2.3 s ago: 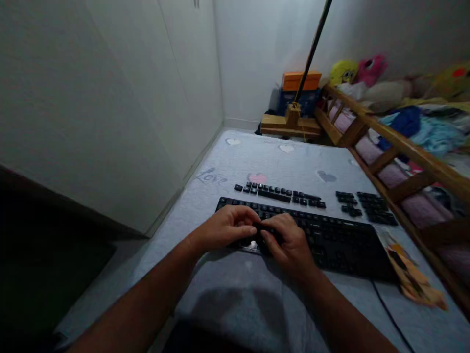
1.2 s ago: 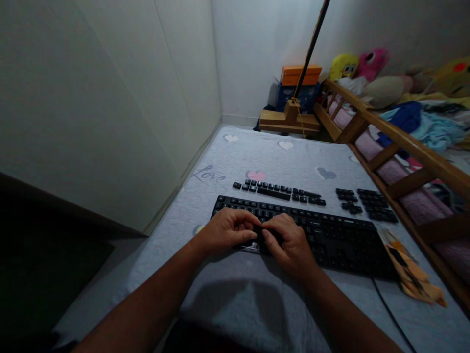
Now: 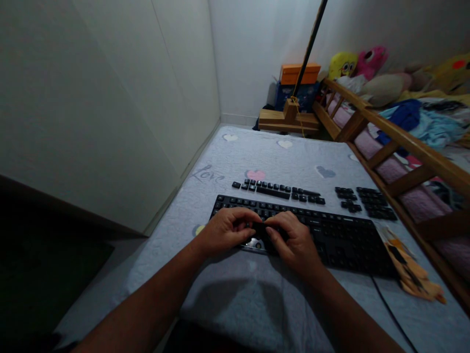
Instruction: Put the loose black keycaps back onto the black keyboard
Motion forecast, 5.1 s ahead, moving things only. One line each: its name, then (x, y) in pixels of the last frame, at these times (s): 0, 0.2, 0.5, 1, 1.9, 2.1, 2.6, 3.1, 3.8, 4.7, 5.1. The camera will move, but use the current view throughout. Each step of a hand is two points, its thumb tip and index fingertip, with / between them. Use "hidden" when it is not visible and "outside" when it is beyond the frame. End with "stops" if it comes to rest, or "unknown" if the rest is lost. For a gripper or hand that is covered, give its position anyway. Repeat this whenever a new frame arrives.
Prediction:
wide black keycap: (259, 227) (261, 227) (256, 232) (220, 205) (211, 224) (212, 226) (214, 228) (216, 228) stops
left hand: (255, 233)/(260, 224) (258, 228)/(259, 225) (257, 239)/(256, 231) (225, 212)/(226, 205) (209, 228)/(216, 222) (210, 230)/(218, 224) (211, 231)/(218, 228) (211, 231)/(220, 229) (211, 233)/(218, 232) (209, 235)/(220, 232) (210, 238)/(220, 239)

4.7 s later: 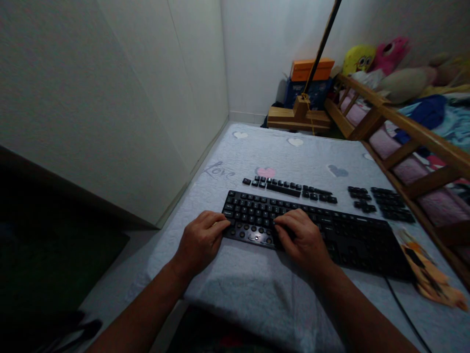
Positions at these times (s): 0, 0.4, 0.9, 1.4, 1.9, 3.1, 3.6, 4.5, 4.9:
small black keycap: (258, 178) (258, 178) (258, 178) (258, 178) (258, 178) (258, 177) (257, 177) (244, 178) (237, 222)
left hand: (221, 228)/(232, 226) (223, 230)/(232, 232) (223, 230)/(234, 227) (223, 228)/(232, 227) (205, 220)/(218, 216) (256, 179)/(258, 178) (253, 178)/(258, 179) (239, 181)/(244, 180) (230, 224)/(238, 222)
right hand: (279, 225)/(273, 226) (279, 226)/(273, 227) (279, 225)/(273, 226) (280, 225)/(275, 226) (282, 224)/(277, 224) (290, 221)/(284, 221) (291, 221)/(284, 222) (288, 224)/(282, 225) (287, 225)/(280, 226)

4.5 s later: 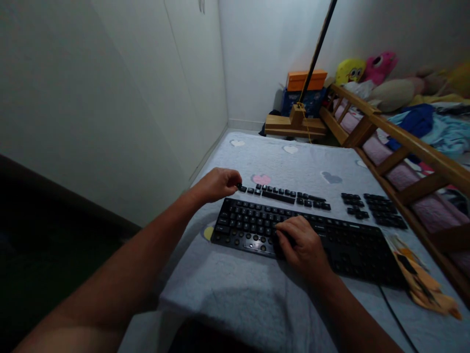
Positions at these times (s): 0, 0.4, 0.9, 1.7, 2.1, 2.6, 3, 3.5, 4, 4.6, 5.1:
small black keycap: (239, 185) (231, 229) stops
left hand: (234, 189)/(239, 187) (224, 232)/(232, 230) (228, 233)/(234, 232) (230, 231)/(235, 229) (233, 230)/(235, 235) (234, 233)/(235, 236) (233, 236)/(236, 237) (234, 238)/(237, 237) (220, 222)/(225, 220) (232, 176)/(232, 175) (230, 177)/(233, 176)
right hand: (281, 231)/(274, 232) (279, 232)/(272, 233) (279, 233)/(273, 233) (279, 233)/(273, 234) (278, 233)/(273, 235) (279, 233)/(272, 235) (279, 233)/(272, 236) (278, 233)/(272, 235) (278, 233)/(272, 234) (278, 203)/(273, 203) (260, 186)/(259, 186)

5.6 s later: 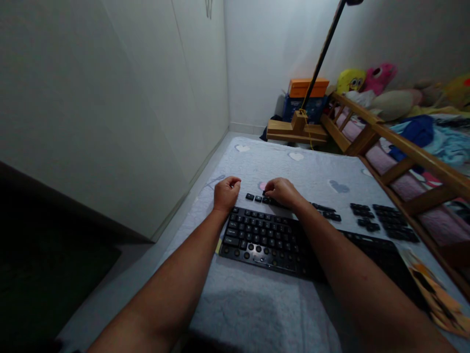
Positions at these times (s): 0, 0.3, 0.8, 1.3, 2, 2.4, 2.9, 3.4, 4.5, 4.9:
small black keycap: (266, 194) (265, 196) (252, 245) stops
right hand: (267, 194)/(265, 194) (267, 198)/(263, 198) (255, 244)/(251, 249) (255, 243)/(253, 249) (255, 241)/(252, 245) (251, 243)/(249, 249) (253, 242)/(249, 247) (250, 250)/(249, 251) stops

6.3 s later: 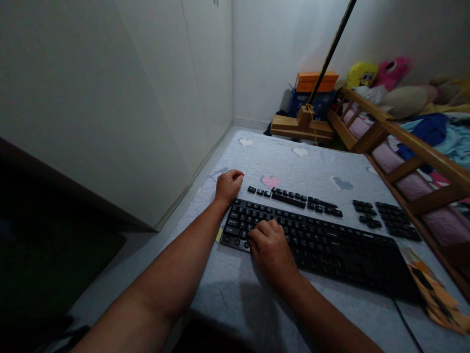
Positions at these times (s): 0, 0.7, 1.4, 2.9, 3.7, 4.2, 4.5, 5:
small black keycap: (274, 189) (274, 189) (274, 189) (260, 239) stops
right hand: (251, 238)/(248, 242) (284, 206)/(279, 206) (276, 190)/(274, 189) (260, 240)/(258, 240) (259, 240)/(258, 241) (259, 241)/(259, 242) (258, 241)/(258, 243) (258, 240)/(260, 246)

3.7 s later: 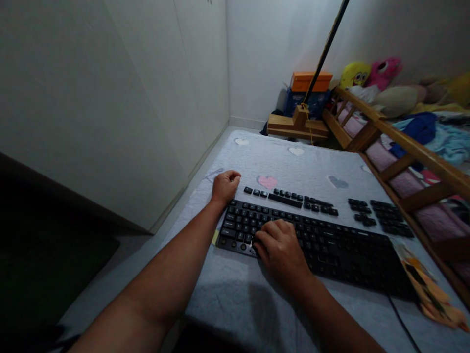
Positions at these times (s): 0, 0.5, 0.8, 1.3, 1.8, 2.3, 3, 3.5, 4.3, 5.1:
small black keycap: (276, 191) (276, 191) (276, 191) (276, 191) (276, 191) (276, 191) (277, 190) (278, 186) (266, 241) (264, 243)
right hand: (256, 241)/(254, 242) (256, 242)/(255, 243) (255, 243)/(255, 245) (254, 242)/(256, 248) (254, 242)/(256, 248) (257, 244)/(257, 252) (279, 191)/(278, 189) (279, 186)/(277, 186) (268, 244)/(263, 241) (266, 241)/(263, 248)

